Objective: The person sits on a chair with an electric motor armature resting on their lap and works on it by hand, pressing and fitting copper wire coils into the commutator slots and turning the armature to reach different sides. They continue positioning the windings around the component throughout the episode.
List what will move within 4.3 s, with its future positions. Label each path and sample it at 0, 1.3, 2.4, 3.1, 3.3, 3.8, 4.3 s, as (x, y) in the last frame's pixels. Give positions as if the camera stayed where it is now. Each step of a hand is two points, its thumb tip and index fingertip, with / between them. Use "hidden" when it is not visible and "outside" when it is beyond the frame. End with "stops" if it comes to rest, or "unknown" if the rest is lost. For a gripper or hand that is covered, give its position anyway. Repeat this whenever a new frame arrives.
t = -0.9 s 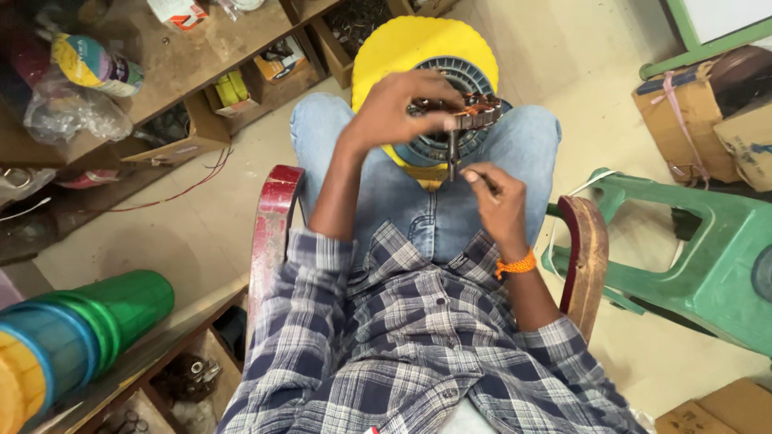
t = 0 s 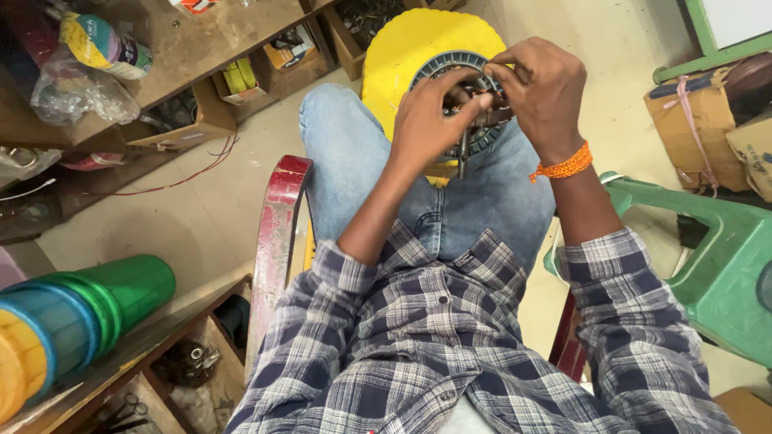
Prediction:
left hand: (481, 110)/(473, 84) (468, 139)/(471, 104) (481, 103)/(471, 76) (459, 101)/(466, 91) (462, 98)/(469, 88) (457, 103)/(464, 95) (477, 142)/(476, 108)
right hand: (488, 64)/(501, 60) (521, 147)/(523, 146) (483, 56)/(497, 55) (494, 129)/(504, 122) (483, 132)/(484, 124) (469, 151)/(468, 145) (508, 164)/(508, 157)

